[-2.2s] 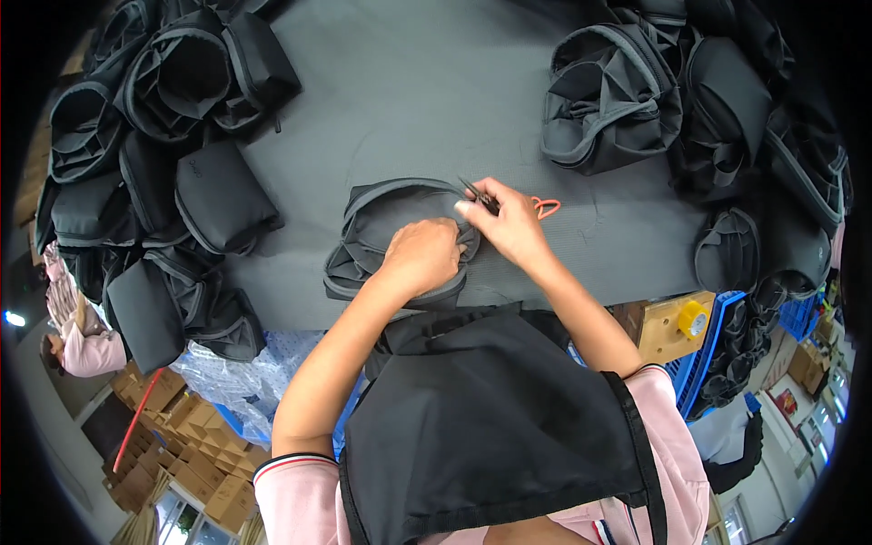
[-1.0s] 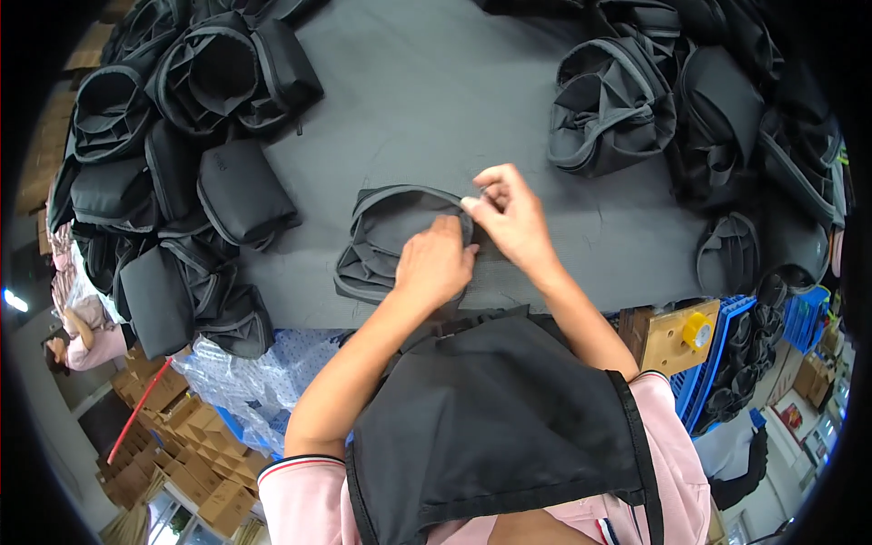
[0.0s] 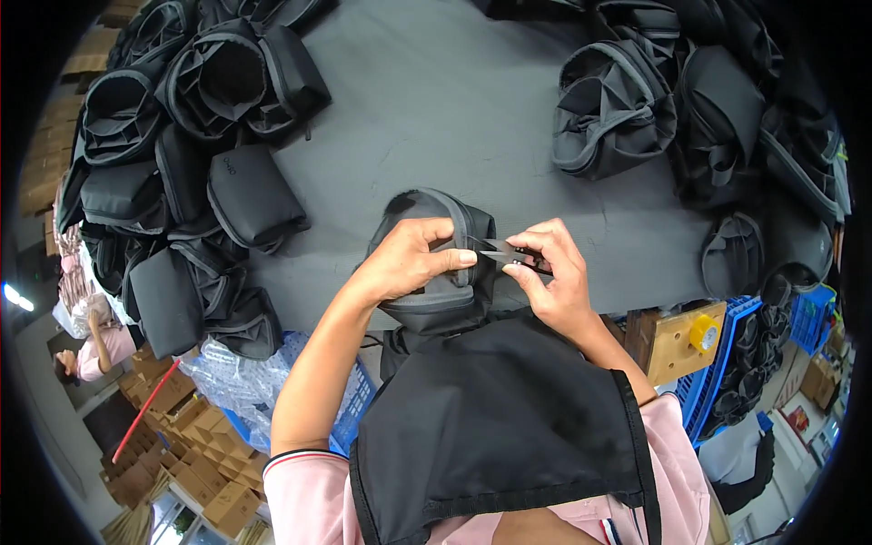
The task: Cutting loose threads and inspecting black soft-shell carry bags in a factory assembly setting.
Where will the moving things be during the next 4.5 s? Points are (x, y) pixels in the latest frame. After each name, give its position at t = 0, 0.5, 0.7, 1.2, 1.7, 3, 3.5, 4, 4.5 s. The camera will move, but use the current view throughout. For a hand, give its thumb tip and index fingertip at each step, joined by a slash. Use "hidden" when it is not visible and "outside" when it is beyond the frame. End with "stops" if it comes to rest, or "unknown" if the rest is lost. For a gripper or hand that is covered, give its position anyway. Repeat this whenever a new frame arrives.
thread snips with orange loop: (515, 255) (519, 252) (508, 251) (523, 264) (509, 277) (535, 255) (591, 104) outside hidden
black zippered carry bag: (431, 262) (439, 262) (441, 263) (454, 266) (452, 275) (195, 24) outside stops
left hand: (475, 255)/(467, 251) (489, 267)/(475, 261) (489, 266)/(476, 259) (454, 223)/(464, 215) (465, 237)/(468, 227) (130, 39)/(152, 18) outside outside outside
right hand: (508, 266)/(517, 242) (512, 259)/(518, 240) (508, 257)/(516, 237) (513, 270)/(519, 250) (506, 283)/(510, 262) (511, 253)/(510, 250) (555, 100)/(534, 117) outside outside

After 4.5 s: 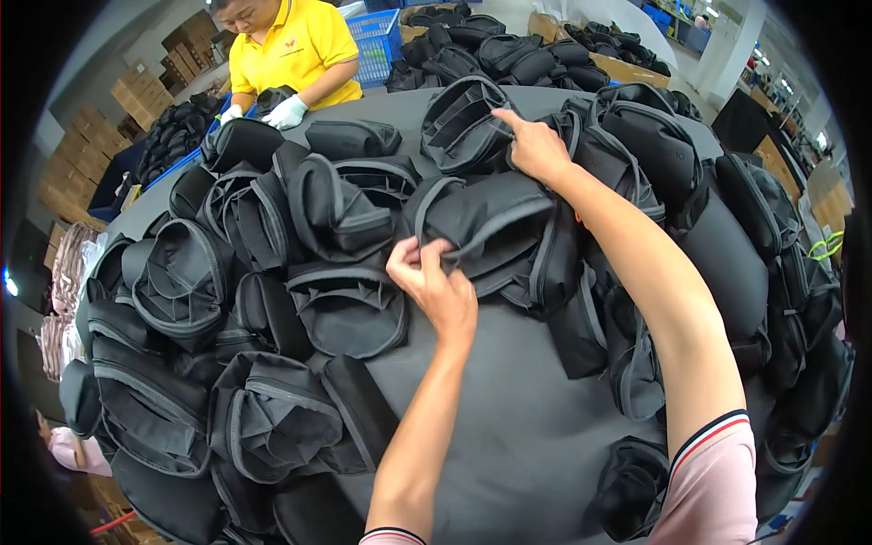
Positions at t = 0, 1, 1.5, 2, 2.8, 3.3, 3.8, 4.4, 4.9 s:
black zippered carry bag: (484, 232) (338, 441) outside outside (453, 514) (465, 539) outside outside outside
black zippered carry bag: hidden (402, 282) outside outside outside (592, 542) outside stops
black zippered carry bag: (545, 270) (511, 333) (582, 485) outside (672, 535) stops
left hand: (445, 273)/(445, 246) (376, 439)/(362, 408) outside/(312, 526) outside outside/(429, 538) outside outside outside outside
right hand: (519, 149)/(496, 116) (550, 290)/(545, 266) (637, 419)/(624, 391) (769, 513)/(774, 494) outside outside outside outside outside

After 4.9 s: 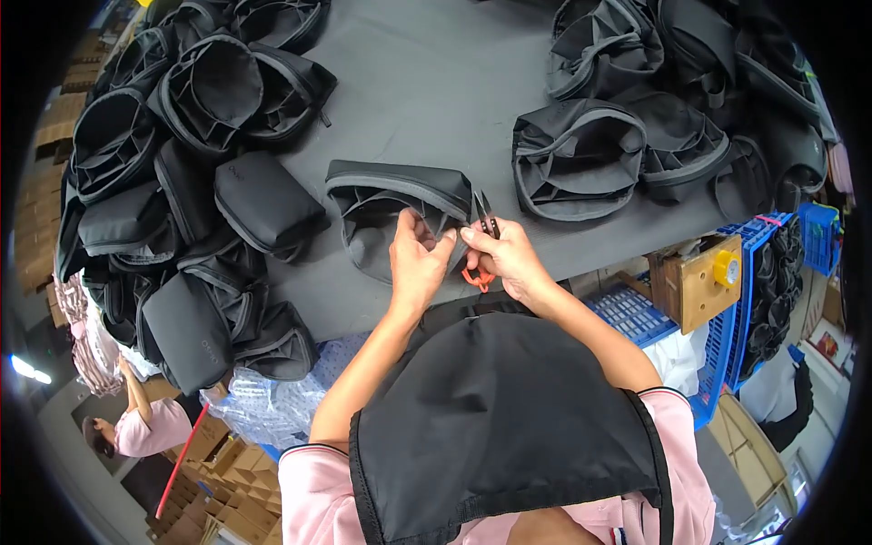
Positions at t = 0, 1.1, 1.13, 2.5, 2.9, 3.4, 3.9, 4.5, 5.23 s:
thread snips with orange loop: (486, 221) (500, 237) (500, 237) (510, 243) (495, 251) (494, 204) (482, 213) (502, 205) (519, 266)
black zippered carry bag: (398, 218) (409, 219) (410, 219) (419, 208) (421, 203) (417, 181) (439, 201) (435, 245) (431, 241)
left hand: (453, 229)/(433, 224) (471, 226)/(445, 212) (472, 225)/(445, 212) (481, 208)/(456, 191) (484, 202)/(454, 183) (462, 248)/(440, 187) (463, 239)/(456, 225) (486, 284)/(485, 263) (484, 274)/(483, 256)
right hand: (465, 227)/(469, 239) (508, 247)/(506, 229) (508, 247)/(505, 229) (510, 251)/(511, 237) (497, 260)/(498, 245) (476, 214)/(470, 195) (490, 227)/(494, 211) (494, 214)/(505, 203) (520, 275)/(521, 251)

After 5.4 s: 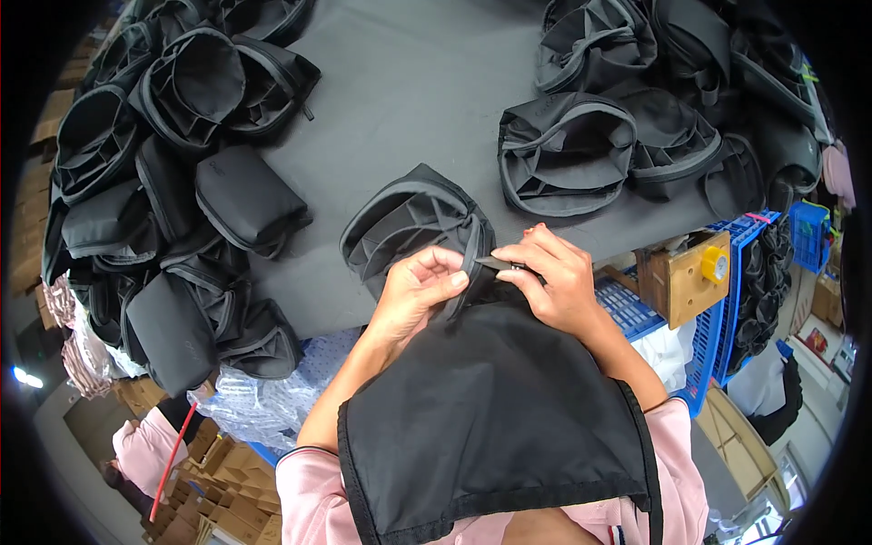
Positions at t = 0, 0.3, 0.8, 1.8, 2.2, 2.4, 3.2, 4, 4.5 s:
thread snips with orange loop: (503, 264) (516, 258) (506, 262) (452, 187) (457, 182) (494, 232) (475, 231) (466, 210) (468, 201)
black zippered carry bag: (416, 237) (430, 247) (432, 250) (384, 241) (384, 239) (387, 236) (391, 229) (377, 222) (387, 230)
left hand: (462, 275)/(463, 265) (476, 281)/(454, 288) (462, 273)/(440, 290) (432, 212)/(429, 220) (438, 210)/(430, 221) (437, 202)/(425, 216) (430, 184)/(426, 195) (431, 235)/(409, 222) (435, 215)/(414, 222)
right hand: (505, 272)/(503, 250) (514, 275)/(511, 251) (507, 273)/(504, 253) (430, 199)/(437, 187) (435, 201)/(435, 198) (471, 234)/(473, 213) (471, 239)/(473, 217) (441, 219)/(453, 209) (451, 214)/(448, 205)

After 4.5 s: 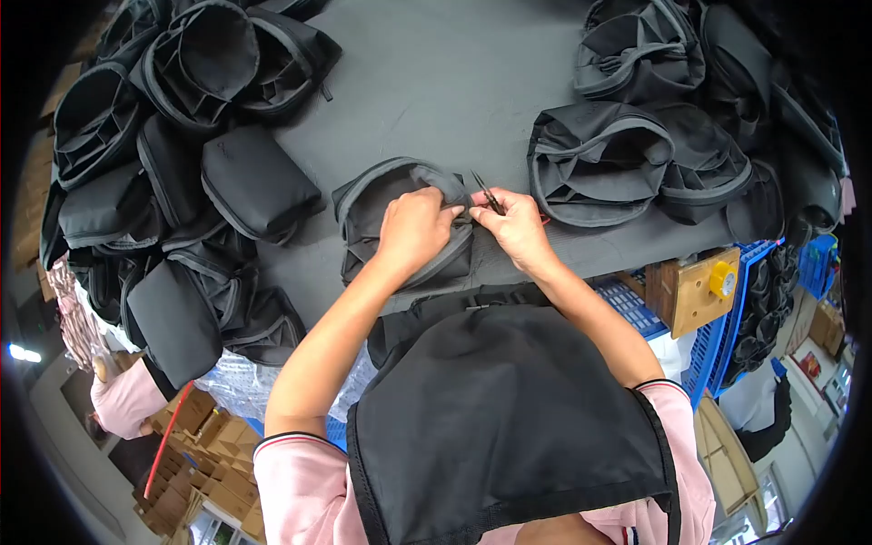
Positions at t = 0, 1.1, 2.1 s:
thread snips with orange loop: (490, 199) (495, 223) (485, 215)
black zippered carry bag: (405, 222) (407, 227) (404, 240)
left hand: (456, 212)/(434, 217) (458, 202)/(440, 210) (448, 241)/(438, 235)
right hand: (472, 210)/(469, 201) (503, 233)/(501, 216) (456, 220)/(472, 209)

